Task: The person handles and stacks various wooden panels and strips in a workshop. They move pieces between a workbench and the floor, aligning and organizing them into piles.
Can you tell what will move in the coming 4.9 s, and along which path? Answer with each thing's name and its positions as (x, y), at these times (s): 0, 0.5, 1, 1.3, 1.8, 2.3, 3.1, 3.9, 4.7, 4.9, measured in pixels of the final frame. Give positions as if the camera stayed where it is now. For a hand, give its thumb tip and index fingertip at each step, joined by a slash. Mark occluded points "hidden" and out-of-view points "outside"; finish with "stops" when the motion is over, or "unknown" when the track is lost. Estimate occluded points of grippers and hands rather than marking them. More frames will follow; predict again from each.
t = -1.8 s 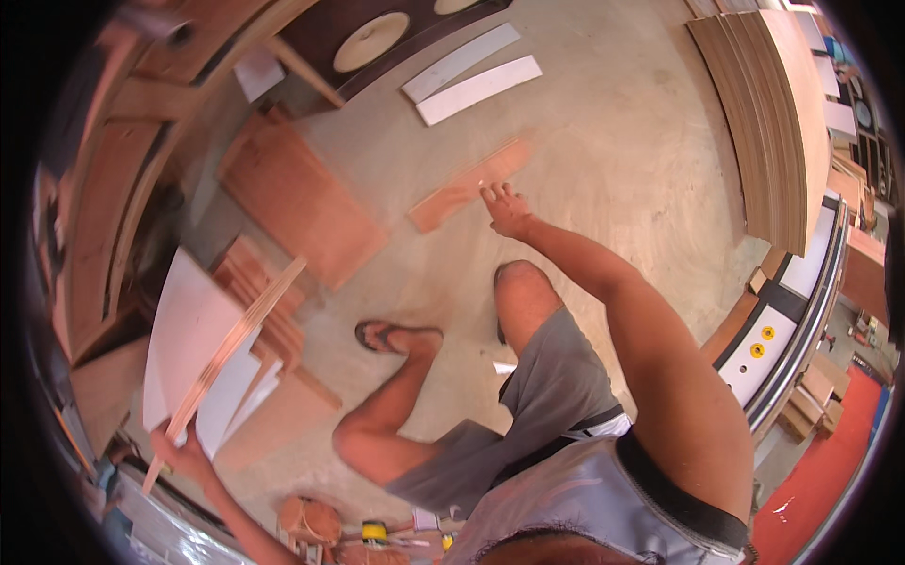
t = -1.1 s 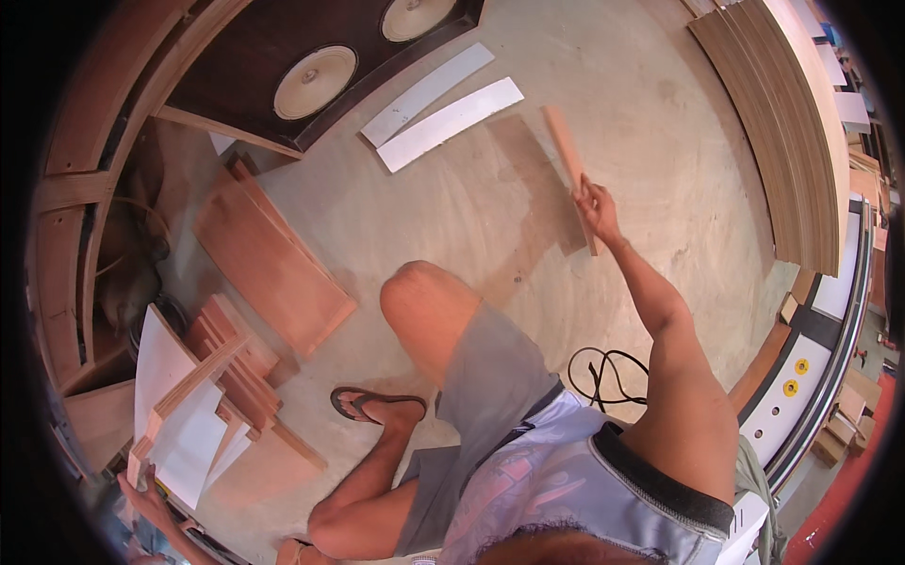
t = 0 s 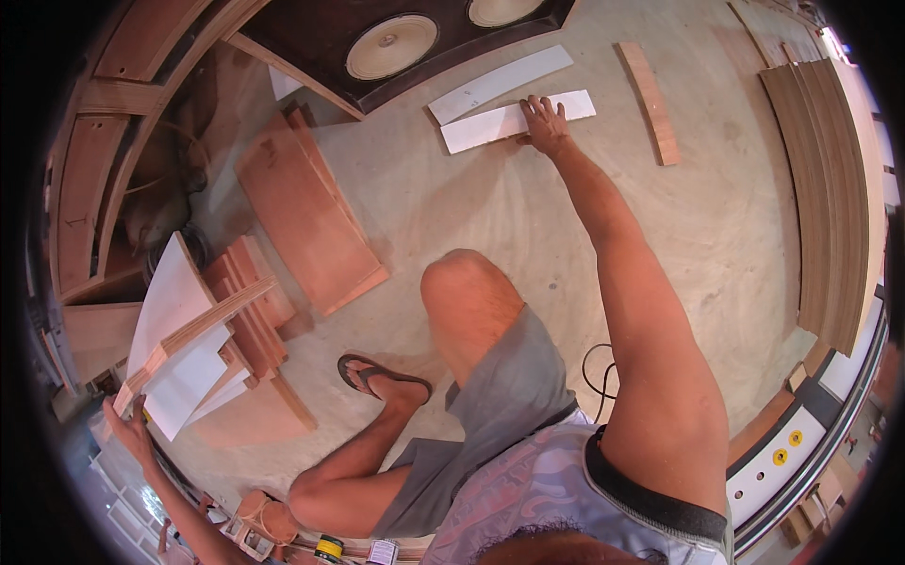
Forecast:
bright white laminated strip: (518, 120) (587, 155) (608, 144) stops
greyish white laminated strip: (499, 82) (499, 82) (499, 82) (498, 82) (451, 162) (455, 201) stops
notched white-faced plywood panel: (192, 339) (197, 342) (193, 338) (193, 337) (194, 333) (191, 335) (185, 336) (176, 353) (194, 290) (240, 250)
left hand: (132, 396)/(110, 391) (134, 398)/(119, 395) (129, 392)/(112, 390) (129, 395)/(111, 393) (132, 391)/(117, 392) (131, 394)/(115, 395) (132, 397)/(106, 390) (145, 395)/(116, 395) (165, 413)/(144, 440) (179, 416)/(176, 425)
right hand: (523, 143)/(522, 101) (587, 181)/(611, 166) (480, 116)/(504, 86) (422, 115)/(441, 98) (452, 249)/(449, 231) (541, 200)/(554, 167) (610, 161)/(625, 151) (543, 154)/(568, 124) (258, 228)/(256, 205) (407, 127)/(396, 84)

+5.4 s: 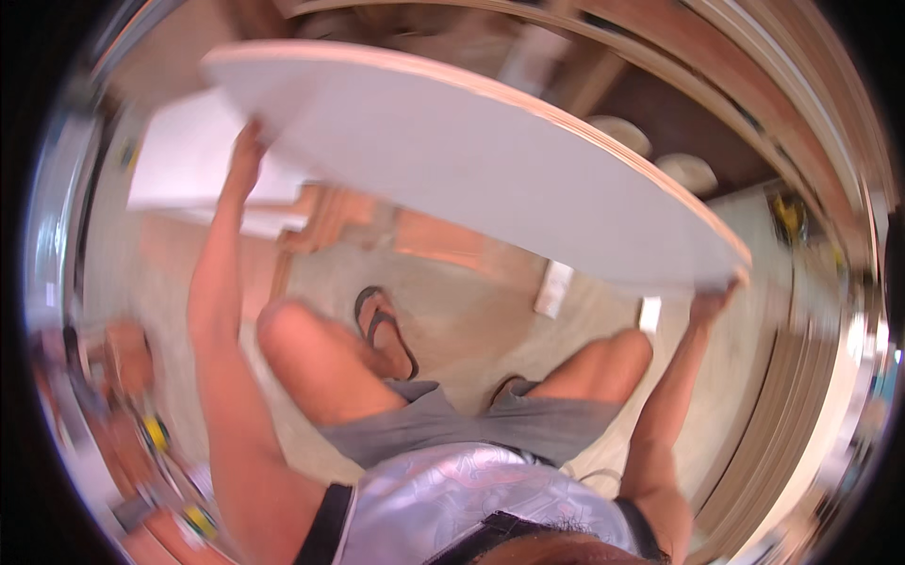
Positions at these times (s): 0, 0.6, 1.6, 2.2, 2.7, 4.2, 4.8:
notched white-faced plywood panel: (481, 177) (551, 317) (627, 286) (631, 276) stops
left hand: (253, 130)/(254, 119) (392, 220)/(389, 224) (526, 228)/(516, 241) (456, 223)/(447, 211) (311, 294)/(306, 278) (319, 299)/(317, 299) (319, 305)/(316, 302)
right hand: (739, 283)/(729, 258) (692, 364)/(678, 367) (680, 377)/(681, 378) (641, 327)/(629, 333) (625, 317)/(609, 324) (605, 306)/(589, 319) (606, 305)/(591, 319)

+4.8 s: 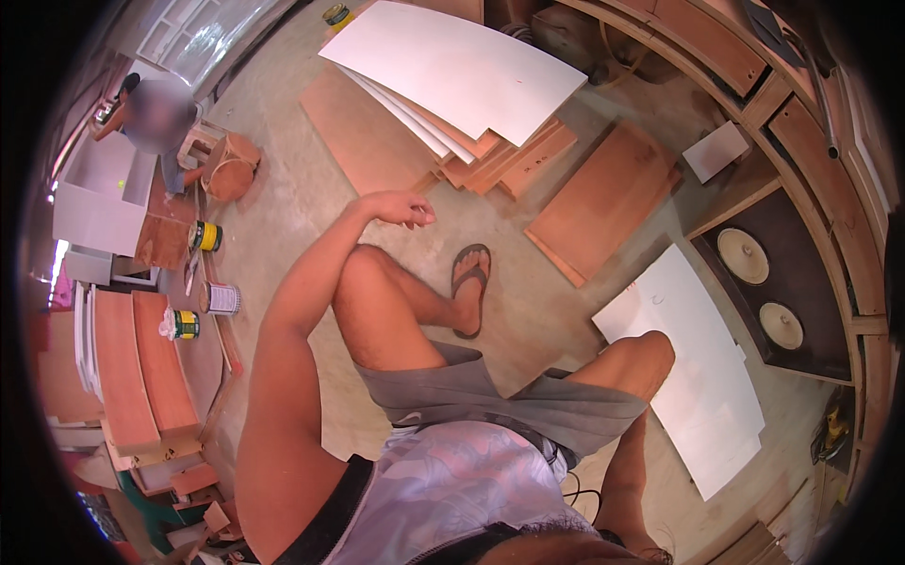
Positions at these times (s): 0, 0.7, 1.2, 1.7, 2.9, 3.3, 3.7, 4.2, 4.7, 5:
left hand: (433, 221)/(430, 219) (434, 220)/(431, 219) (425, 225)/(421, 225) (420, 215)/(419, 217) (422, 210)/(421, 209) (428, 208)/(426, 207) (428, 202)/(427, 202) (439, 214)/(439, 211) (649, 333)/(682, 321) (664, 329)/(687, 335)
right hand: (652, 382)/(632, 387) (654, 387)/(634, 392) (648, 389)/(628, 394) (653, 381)/(634, 387) (651, 381)/(627, 382) (647, 381)/(630, 382) (644, 372)/(629, 378) (649, 375)/(634, 385) (682, 384)/(671, 387) (697, 379)/(686, 380)

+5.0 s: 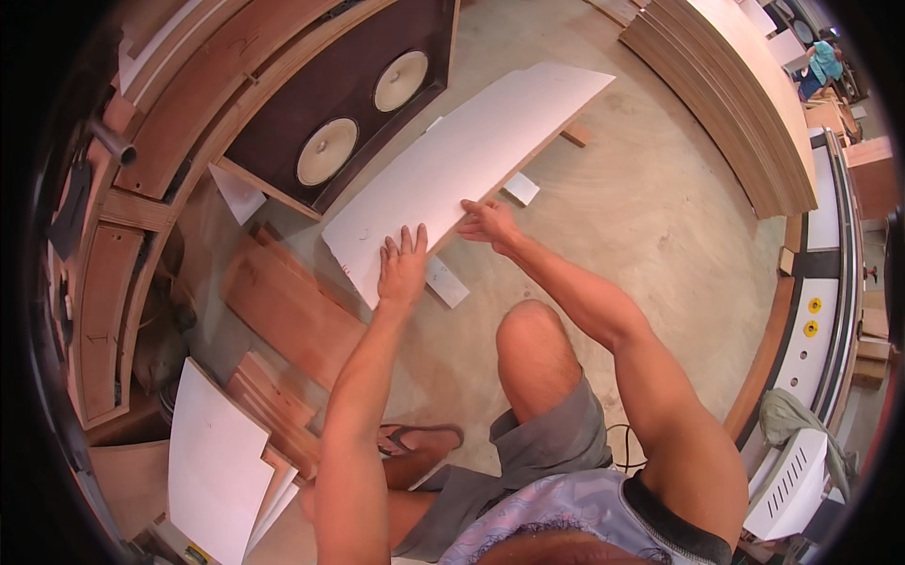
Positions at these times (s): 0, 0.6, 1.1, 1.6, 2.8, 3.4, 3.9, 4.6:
notched white-faced plywood panel: (455, 172) (475, 189) (490, 149) (519, 142) (764, 61) (791, 99) (787, 114) (797, 106)
left hand: (414, 256)/(417, 226) (389, 276)/(392, 243) (442, 175)/(431, 163) (469, 178)/(464, 165) (796, 40)/(781, 25) (810, 63)/(803, 62) (742, 83)/(731, 79) (765, 90)/(753, 84)
right hand: (465, 201)/(468, 210) (461, 207)/(463, 220) (672, 394)/(670, 402) (685, 355)/(678, 367) (723, 157)/(700, 171) (799, 186)/(772, 175) (808, 192)/(794, 207) (807, 183)/(797, 202)

